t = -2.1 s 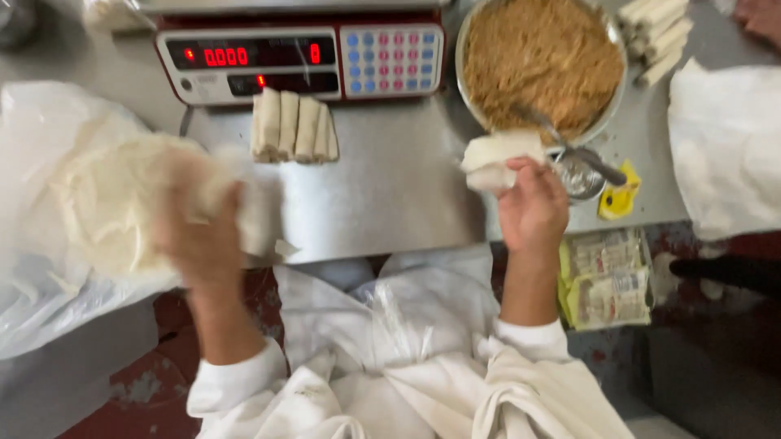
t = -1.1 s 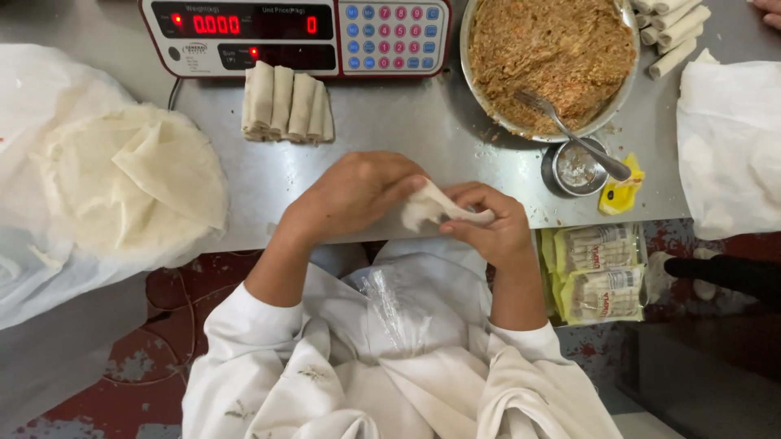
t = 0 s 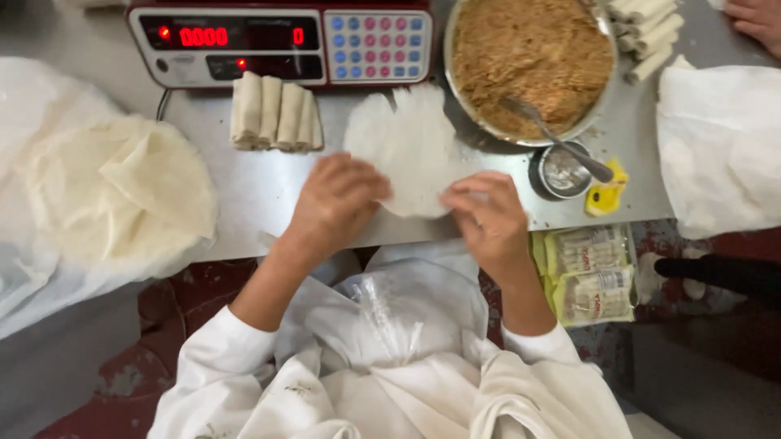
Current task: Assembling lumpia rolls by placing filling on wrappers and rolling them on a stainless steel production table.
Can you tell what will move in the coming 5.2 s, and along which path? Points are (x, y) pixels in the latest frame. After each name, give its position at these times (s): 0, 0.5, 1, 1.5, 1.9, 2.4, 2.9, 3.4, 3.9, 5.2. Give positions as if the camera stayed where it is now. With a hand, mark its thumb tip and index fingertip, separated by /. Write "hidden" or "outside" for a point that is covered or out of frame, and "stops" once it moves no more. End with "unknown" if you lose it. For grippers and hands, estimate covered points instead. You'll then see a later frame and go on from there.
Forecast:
thin white lumpia wrapper: (403, 149) (411, 233) (397, 193) (390, 206) (408, 158) (404, 178) stops
metal fork: (556, 140) (556, 140) (556, 140) (556, 140) (556, 140) (547, 132) (571, 92) (519, 131) (519, 124) (538, 141)
left hand: (383, 193)/(387, 190) (413, 236)/(413, 164) (370, 177)/(335, 131) (353, 199)/(349, 185) (358, 161)/(364, 158) (405, 225)/(400, 211) (417, 269)/(445, 203) (417, 270)/(452, 208) (425, 267)/(447, 196) (364, 187)/(349, 178)
right hand: (451, 198)/(443, 199) (445, 209)/(444, 196) (444, 189)/(461, 158) (434, 215)/(428, 207) (458, 163)/(446, 158) (553, 147)/(551, 146) (581, 119)/(571, 109) (535, 146)/(522, 136) (538, 146)/(525, 137) (446, 185)/(451, 184)

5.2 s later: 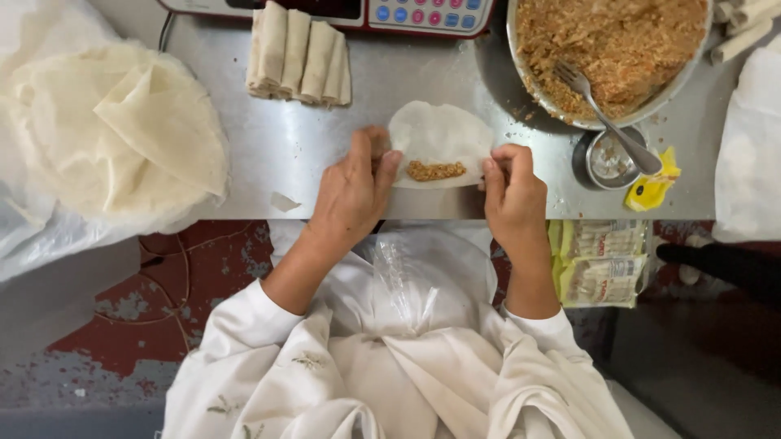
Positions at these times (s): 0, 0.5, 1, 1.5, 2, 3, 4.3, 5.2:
thin white lumpia wrapper: (439, 145) (442, 147) (427, 164) (425, 168) (427, 171) (434, 163) (437, 136) (394, 148)
left hand: (398, 154)/(381, 140) (419, 171)/(369, 107) (458, 214)/(447, 164) (450, 247)/(444, 188) (423, 208)/(428, 185) (432, 187)/(424, 177) (423, 148)/(431, 116) (383, 163)/(384, 133)
right hand: (491, 160)/(495, 159) (482, 171)/(518, 140) (464, 184)/(483, 149) (466, 192)/(465, 153) (436, 208)/(437, 197) (428, 196)/(439, 184) (442, 149)/(450, 122) (413, 158)/(426, 122)

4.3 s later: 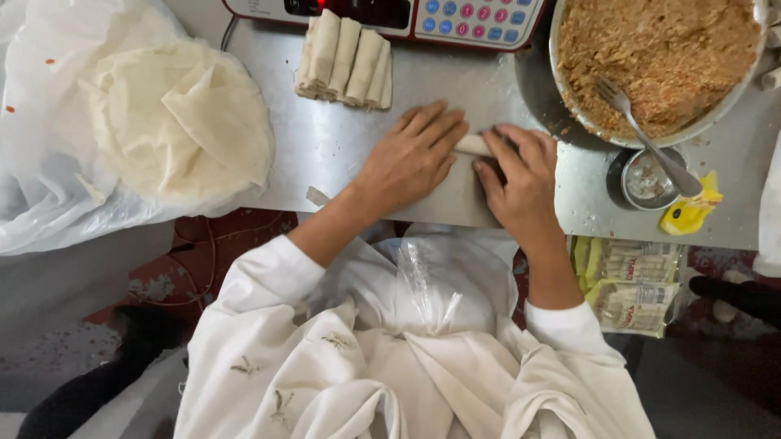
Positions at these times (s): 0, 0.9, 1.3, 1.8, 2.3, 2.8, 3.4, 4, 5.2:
thin white lumpia wrapper: (471, 145) (429, 153) (282, 89) (423, 161) (393, 177) (428, 186) (453, 198) (446, 192) (443, 193)
left hand: (456, 156)/(467, 125) (418, 167)/(421, 139) (290, 105)/(270, 84) (419, 179)/(416, 147) (397, 193)/(392, 165) (429, 224)/(425, 163) (452, 193)/(445, 187) (435, 211)/(436, 201) (447, 227)/(445, 197)
right hand: (474, 158)/(485, 132) (446, 164)/(461, 131) (454, 162)/(463, 135) (440, 165)/(431, 163) (423, 173)/(436, 144) (442, 192)/(449, 173) (462, 185)/(462, 174) (458, 214)/(464, 197) (589, 186)/(621, 155)

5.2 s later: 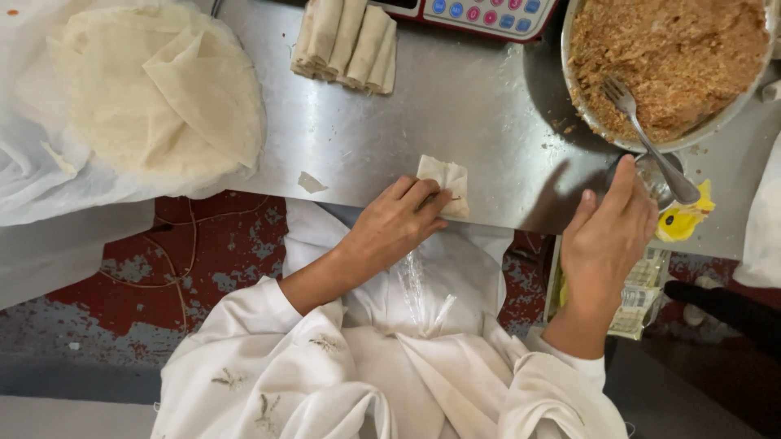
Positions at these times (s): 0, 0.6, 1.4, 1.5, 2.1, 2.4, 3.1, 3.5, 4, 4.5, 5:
thin white lumpia wrapper: (444, 187) (444, 185) (447, 186) (448, 185) (446, 185) (446, 183) (447, 175) (450, 162) (451, 184) (439, 135) (409, 64)
left hand: (445, 222)/(446, 191) (445, 211)/(445, 196) (448, 209)/(444, 195) (448, 209)/(446, 194) (443, 212)/(445, 195) (441, 204)/(442, 193) (430, 186)/(449, 166) (442, 172)/(447, 144) (445, 196)/(455, 165) (421, 166)/(411, 123) (406, 168)/(400, 132)
right hand: (593, 190)/(629, 160) (459, 188)/(468, 141) (463, 163)/(470, 161) (469, 151)/(475, 158) (454, 210)/(458, 199) (452, 203)/(452, 186) (461, 186)/(463, 174) (455, 175)/(463, 145) (460, 184)/(460, 155) (448, 121)/(454, 99) (420, 78)/(434, 50)

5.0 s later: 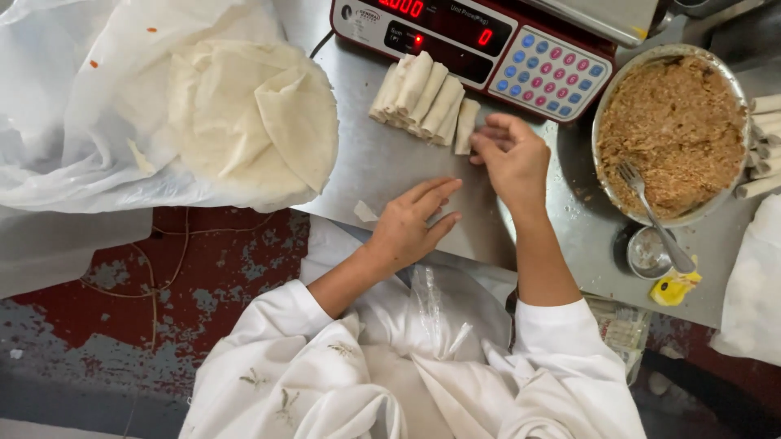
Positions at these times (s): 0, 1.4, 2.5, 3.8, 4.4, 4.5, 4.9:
thin white lumpia wrapper: hidden (511, 242) (511, 222) (531, 208) stops
metal fork: (654, 219) (654, 219) (654, 219) (668, 219) (643, 203) (667, 192) (640, 198)
left hand: (456, 213)/(459, 181) (509, 228)/(512, 201) (493, 186)/(483, 181) outside/(622, 427) (489, 290)/(546, 242) (480, 288)/(543, 242) (483, 286)/(551, 250)
right hand: (475, 140)/(489, 119) (539, 239)/(547, 232) (566, 227)/(574, 225) (669, 245)/(678, 228) (660, 233)/(655, 217) (676, 233)/(667, 216) (655, 231)/(650, 215)

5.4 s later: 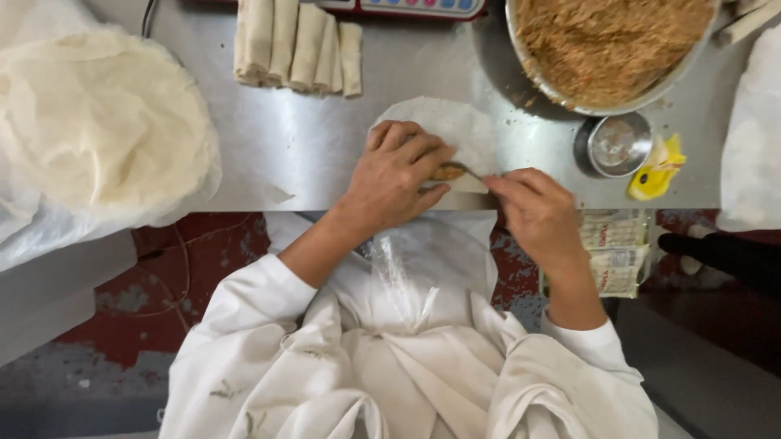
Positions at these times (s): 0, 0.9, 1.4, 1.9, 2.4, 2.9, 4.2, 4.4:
thin white lumpia wrapper: (442, 137) (443, 153) (438, 167) (435, 163) (428, 143) (431, 171) (440, 137) (445, 150)
metal fork: (473, 174) (607, 107) stops
left hand: (448, 185)/(450, 143) (411, 177)/(386, 135) (442, 209)/(435, 189) (433, 207)/(450, 182) (441, 226)/(446, 188) (434, 202)/(444, 161) (436, 162)/(438, 148) (429, 154)/(441, 125)
right hand: (505, 183)/(491, 182) (476, 177)/(497, 161) (451, 182)/(449, 163) (563, 157)/(595, 136) (414, 184)/(413, 137) (462, 163)/(459, 151) (443, 157)/(445, 152) (451, 131)/(453, 127)

